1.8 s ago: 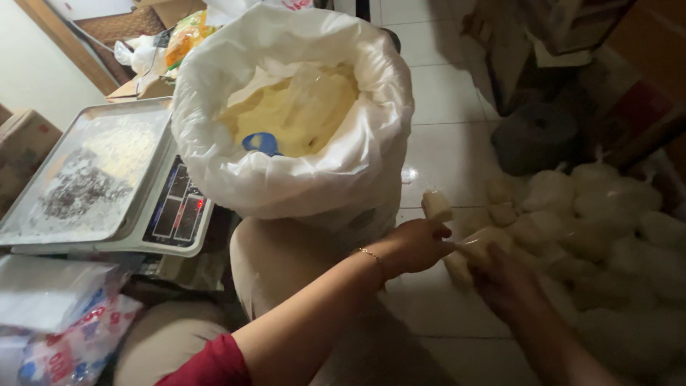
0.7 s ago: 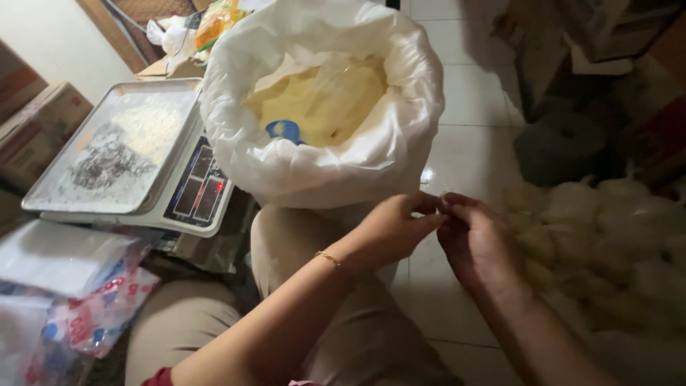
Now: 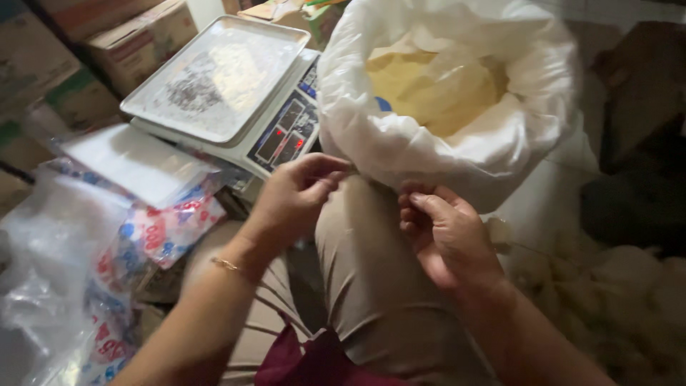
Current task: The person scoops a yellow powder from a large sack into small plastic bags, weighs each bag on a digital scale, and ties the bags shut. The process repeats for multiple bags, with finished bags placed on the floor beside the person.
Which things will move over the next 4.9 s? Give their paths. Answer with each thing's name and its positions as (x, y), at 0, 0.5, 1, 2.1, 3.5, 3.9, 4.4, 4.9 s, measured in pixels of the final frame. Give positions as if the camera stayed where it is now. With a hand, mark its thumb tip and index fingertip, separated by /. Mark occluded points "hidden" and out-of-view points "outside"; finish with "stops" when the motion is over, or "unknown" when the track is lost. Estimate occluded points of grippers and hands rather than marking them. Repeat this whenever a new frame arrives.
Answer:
small clear plastic bag: hidden hidden hidden hidden (275, 204) (270, 203) (308, 189) (310, 189)
clear plastic scoop: (461, 83) (461, 83) (461, 83) (461, 83) (461, 83) (461, 83) (461, 83) (445, 85)
left hand: (335, 179)/(344, 170) (186, 200)/(180, 197) (167, 193)/(169, 188) (159, 180)/(150, 179) (275, 176)/(276, 190) (267, 170)/(257, 187) (279, 168)/(296, 165) (293, 161)/(302, 160)
right hand: (418, 198)/(409, 190) (328, 208)/(321, 201) (305, 218)/(297, 213) (310, 222)/(303, 218) (289, 191)/(289, 166) (296, 190)/(266, 186) (342, 161)/(323, 154) (452, 75)/(474, 44)

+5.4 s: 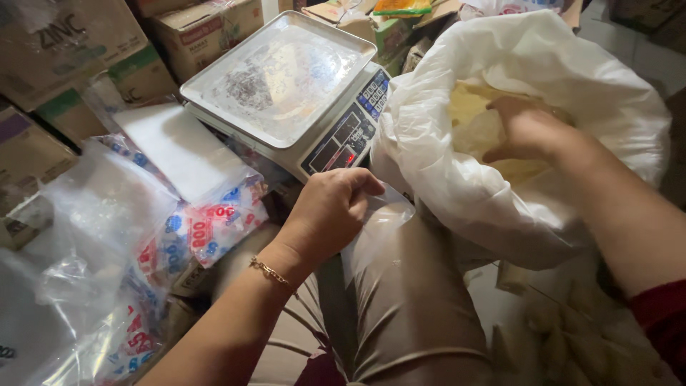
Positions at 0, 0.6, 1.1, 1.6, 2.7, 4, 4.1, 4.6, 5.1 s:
small clear plastic bag: (381, 220) (386, 214) (373, 196) (372, 169) (501, 134) (486, 123) (490, 124) (529, 123) (563, 87)
clear plastic scoop: (485, 131) (509, 135) (479, 121) (472, 110) (615, 97) (550, 110) (521, 139) stops
left hand: (363, 192)/(377, 188) (368, 189)/(383, 183) (353, 174)/(368, 164) (349, 142)/(367, 129) (505, 110)/(507, 97) (500, 81)/(502, 78) (501, 79)/(489, 83) (527, 80)/(516, 37) (490, 144)/(496, 119)
right hand: (482, 161)/(488, 102) (522, 159)/(547, 115) (483, 140)/(498, 115) (460, 124)/(469, 117) (684, 133)/outside (580, 133)/(632, 66) (556, 131)/(590, 61) (570, 47)/(562, 68) outside/(633, 24)

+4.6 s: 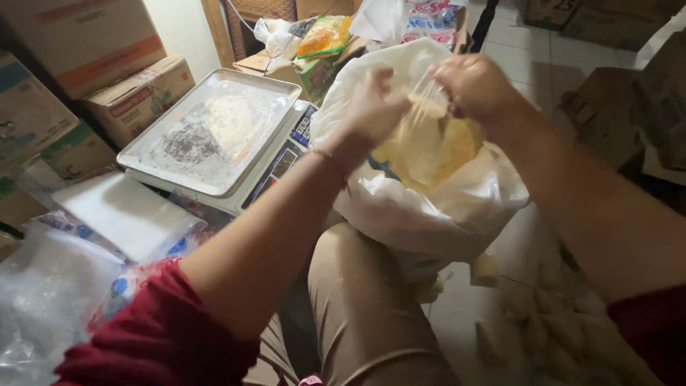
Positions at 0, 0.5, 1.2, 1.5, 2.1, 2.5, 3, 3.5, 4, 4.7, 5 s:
small clear plastic bag: (420, 134) (436, 100) (442, 142) (456, 158) (461, 165) (482, 112) (354, 101) (191, 123) (178, 133) (204, 143) (204, 143)
left hand: (407, 99)/(393, 65) (400, 156)/(402, 134) (446, 99)/(467, 114) (438, 104)/(461, 120) (432, 113)/(450, 124) (487, 156)/(498, 137) (342, 157)/(356, 110) (184, 147)/(182, 125) (179, 163)/(151, 128) (152, 158)/(147, 157) (278, 109)/(283, 117)
right hand: (429, 69)/(428, 86) (460, 27)/(458, 46) (441, 50)/(433, 66) (423, 89)/(421, 103) (432, 92)/(426, 105) (510, 9)/(503, 24) (378, 3)/(393, 18) (195, 64)/(210, 89) (199, 104)/(198, 119) (237, 119)/(238, 125) (321, 77)/(309, 91)

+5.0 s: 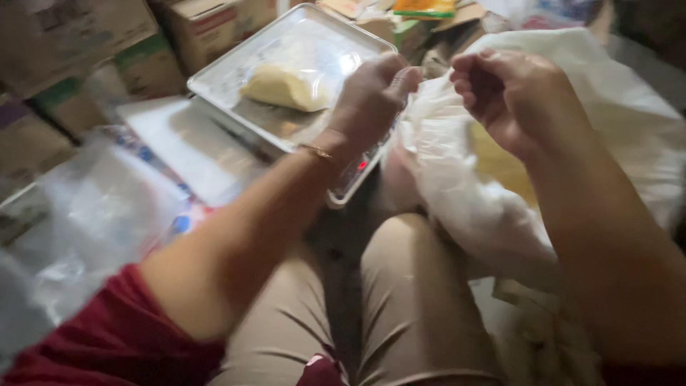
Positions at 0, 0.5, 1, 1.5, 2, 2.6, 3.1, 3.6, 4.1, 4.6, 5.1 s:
blue plastic spoon: (520, 164) (520, 164) (520, 164) (525, 143) (530, 126) (391, 101) (350, 99) (363, 115) (417, 60) (542, 120) (479, 161)
left hand: (408, 76)/(408, 86) (493, 88)/(523, 102) (460, 213)/(482, 203) (333, 259)/(339, 244) (319, 265)/(321, 238) (315, 265)/(317, 238) (314, 262)/(315, 239) (314, 262)/(315, 239) (314, 263)/(316, 240) (314, 264)/(316, 244) (325, 190)/(336, 174)
right hand: (486, 52)/(463, 64) (524, 170)/(508, 147) (531, 134)/(534, 116) (482, 186)/(491, 186) (543, 143)/(552, 148) (424, 84)/(423, 88) (376, 87)/(377, 93) (385, 139)/(377, 130) (430, 94)/(426, 93) (560, 164)/(556, 145) (522, 177)/(531, 154)

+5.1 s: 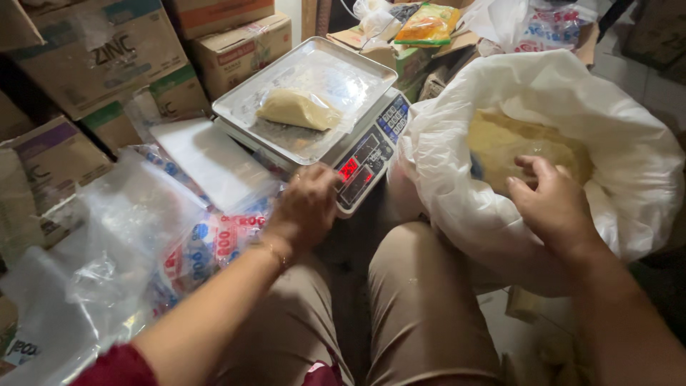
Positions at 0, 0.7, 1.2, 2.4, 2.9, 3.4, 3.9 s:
small clear plastic bag: (299, 109) (286, 104) (309, 80) (465, 257) (458, 254) (460, 254) (473, 272)
left hand: (331, 195)/(340, 181) (343, 112)/(339, 113) (316, 18)/(306, 23) (451, 213)/(454, 216) (452, 237)/(446, 230) (463, 232)/(465, 227) (486, 256)/(486, 229)
right hand: (511, 179)/(520, 158) (518, 173)/(515, 159) (511, 154)/(498, 142) (513, 227)/(509, 230) (520, 242)/(503, 219) (513, 223)/(507, 226) (480, 243)/(468, 232)

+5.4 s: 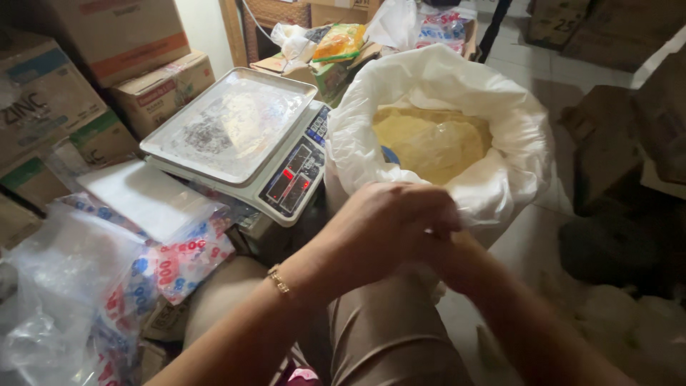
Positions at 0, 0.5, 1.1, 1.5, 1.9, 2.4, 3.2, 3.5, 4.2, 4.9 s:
small clear plastic bag: hidden (328, 216) (348, 227) (355, 223) (379, 239) (393, 249) (383, 254) (340, 230) (334, 258) (389, 251)
left hand: (439, 223)/(443, 220) (315, 205)/(327, 205) (334, 206)/(345, 202) (350, 165)/(356, 182) (387, 230)/(393, 201) (409, 225)/(410, 232) (394, 232)/(395, 237) (350, 203)/(348, 204) (291, 174)/(298, 171) (377, 205)/(381, 207)
right hand: (403, 239)/(395, 217) (308, 207)/(298, 202) (298, 218)/(296, 216) (357, 183)/(347, 186) (377, 208)/(373, 214) (430, 183)/(425, 198) (420, 216)/(420, 234) (386, 207)/(389, 231) (312, 188)/(292, 189) (391, 209)/(393, 204)

